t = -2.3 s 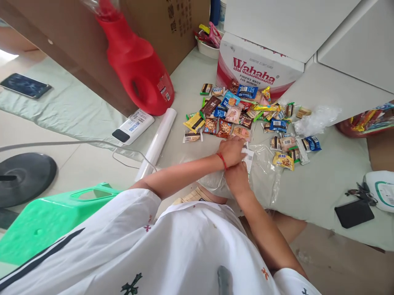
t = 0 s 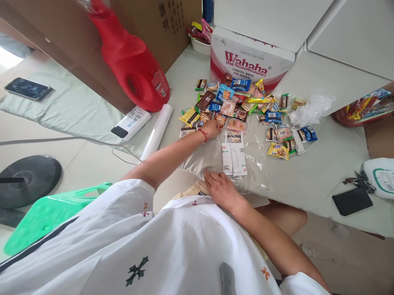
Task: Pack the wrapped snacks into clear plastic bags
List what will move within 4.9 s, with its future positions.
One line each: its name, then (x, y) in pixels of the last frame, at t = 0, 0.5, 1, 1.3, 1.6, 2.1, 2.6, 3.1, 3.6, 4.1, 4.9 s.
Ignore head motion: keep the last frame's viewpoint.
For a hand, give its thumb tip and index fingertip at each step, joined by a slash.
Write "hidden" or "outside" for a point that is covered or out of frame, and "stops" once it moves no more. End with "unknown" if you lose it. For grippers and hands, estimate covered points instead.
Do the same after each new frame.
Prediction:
clear plastic sheet: (234, 164) (234, 163) (230, 160) (230, 160) (230, 161) (230, 161) (231, 159) (231, 159) (231, 159) (231, 159) (231, 154)
pair of white snack packets: (234, 159) (234, 159) (234, 159) (234, 159) (234, 159) (234, 159) (234, 159) (234, 159) (234, 159) (229, 149) (225, 144)
long yellow snack bar: (262, 100) (262, 100) (262, 100) (262, 100) (262, 100) (262, 100) (257, 99) (264, 123) (223, 152) (227, 150) (225, 146)
left hand: (221, 131)/(218, 131) (217, 134)/(217, 129) (211, 138)/(209, 141) (210, 144)/(204, 139) (205, 146)/(214, 140) (202, 154)/(216, 140) (195, 157)/(214, 142) stops
right hand: (210, 184)/(203, 180) (204, 186)/(201, 184) (204, 186)/(200, 186) (205, 186)/(202, 186) (210, 189)/(200, 183) (224, 203)/(215, 204) (262, 109)/(263, 97) (256, 130)/(260, 132) (218, 160)/(229, 145) (221, 155)/(236, 143) (222, 152)/(237, 144)

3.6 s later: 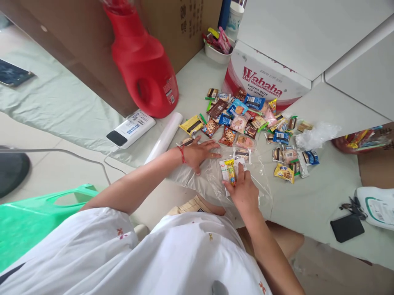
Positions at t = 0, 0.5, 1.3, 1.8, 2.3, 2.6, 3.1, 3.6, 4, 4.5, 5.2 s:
pair of white snack packets: (233, 172) (235, 167) (234, 164) (242, 174) stops
long yellow snack bar: (231, 172) (236, 171) (237, 168) (236, 178) (236, 178) (236, 178) (236, 178) (236, 178) (236, 178) (236, 178) (234, 182)
red and green snack bar: hidden hidden hidden hidden hidden hidden (269, 118) (263, 156) (244, 176) (237, 177) (239, 175)
right hand: (225, 179)/(237, 163) (228, 174)/(244, 162) (230, 171)/(245, 163) (255, 161)/(258, 163) (270, 148)/(269, 147) (264, 121)/(261, 115) (276, 126)/(275, 129) (270, 180)/(265, 178) (253, 196)/(251, 192) (230, 192)/(243, 177) (245, 203)/(243, 201)

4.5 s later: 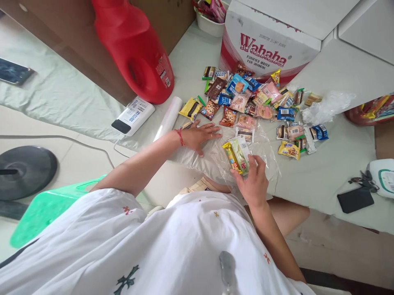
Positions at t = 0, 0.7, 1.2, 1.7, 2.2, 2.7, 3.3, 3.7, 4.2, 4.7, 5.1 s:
pair of white snack packets: (243, 149) (243, 149) (253, 151) (255, 151) (251, 150) (253, 156) (251, 146) (248, 151) (254, 154) (259, 161) (260, 162)
long yellow snack bar: (232, 157) (235, 159) (243, 160) (246, 162) (244, 161) (242, 163) (245, 162) (236, 152) (241, 160) (248, 166) (249, 167)
red and green snack bar: (239, 156) (241, 153) (249, 154) (252, 153) (246, 157) (246, 159) (247, 157) (248, 159) (250, 160) stops
left hand: (203, 158)/(223, 136) (218, 140)/(219, 141) (237, 130)/(234, 131) (248, 147)/(252, 145) (245, 142)/(243, 144) (247, 143)/(244, 146) (243, 142)/(242, 142) (237, 133)/(233, 135) (243, 153)/(248, 145) (251, 161)/(248, 146) (251, 161)/(248, 146)
right hand: (232, 170)/(245, 156) (248, 179)/(246, 177) (257, 174)/(256, 176) (260, 161)/(260, 157) (251, 158)/(249, 155) (264, 159)/(261, 159) (253, 153)/(250, 153) (238, 162)/(232, 160) (244, 168)/(238, 159) (281, 185)/(281, 176) (258, 173)/(261, 167)

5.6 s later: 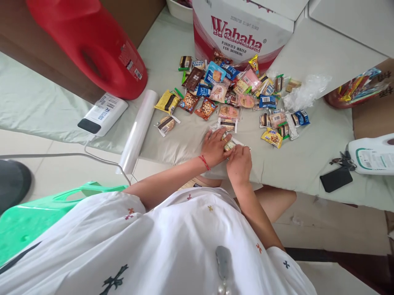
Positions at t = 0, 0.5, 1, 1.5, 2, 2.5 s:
clear plastic sheet: (232, 146) (227, 140) (230, 143) (236, 149) (236, 148) (238, 140)
pair of white snack packets: (237, 143) (231, 137) (234, 140) (240, 147) (245, 148) (238, 141)
long yellow snack bar: (227, 148) (221, 144) (225, 148) (233, 157) hidden hidden
red and green snack bar: (230, 146) (226, 139) (228, 142) (237, 152) hidden hidden
left hand: (234, 149)/(231, 137) (198, 129)/(199, 130) (222, 131)/(225, 132) (233, 156)/(236, 141) (230, 161)/(239, 135) (229, 146)/(230, 121)
right hand: (234, 150)/(232, 149) (225, 155)/(234, 141) (226, 155)/(233, 142) (247, 161)/(255, 145) (227, 160)/(230, 145) (247, 150)/(243, 139)

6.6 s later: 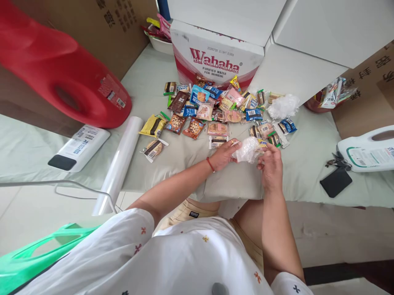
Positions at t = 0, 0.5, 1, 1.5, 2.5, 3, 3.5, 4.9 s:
crumpled clear plastic sheet: (246, 150) (241, 145) (239, 143) (241, 140) (249, 148) (249, 158) (245, 155) (256, 153)
crumpled plastic wad: (254, 148) (270, 155) (289, 126) (280, 118) (265, 105) stops
left hand: (244, 144)/(239, 149) (241, 146)/(241, 141) (243, 146)/(241, 143) (243, 142)/(237, 146) (246, 148)/(241, 149) (241, 140)/(237, 143) (240, 139)/(241, 146) (234, 137)/(236, 142)
right hand: (261, 152)/(262, 149) (272, 151)/(270, 148) (294, 124)/(295, 128) unknown

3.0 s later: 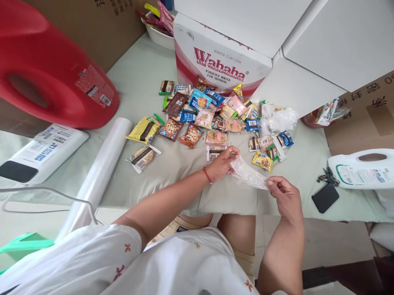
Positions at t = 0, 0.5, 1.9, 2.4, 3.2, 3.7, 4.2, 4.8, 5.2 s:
crumpled clear plastic sheet: (249, 174) (245, 170) (256, 168) (249, 172) (245, 171) (250, 180) (251, 198) (231, 195) (237, 191)
left hand: (244, 156)/(237, 156) (243, 155)/(242, 160) (235, 150)/(236, 154) (235, 149)/(236, 153) (240, 157)/(233, 160) (244, 166)/(237, 172) (262, 182)/(253, 188) (196, 169)/(191, 176) (212, 186)/(216, 182)
right hand: (268, 181)/(268, 181) (251, 162)/(250, 165) (282, 177)/(285, 181) unknown

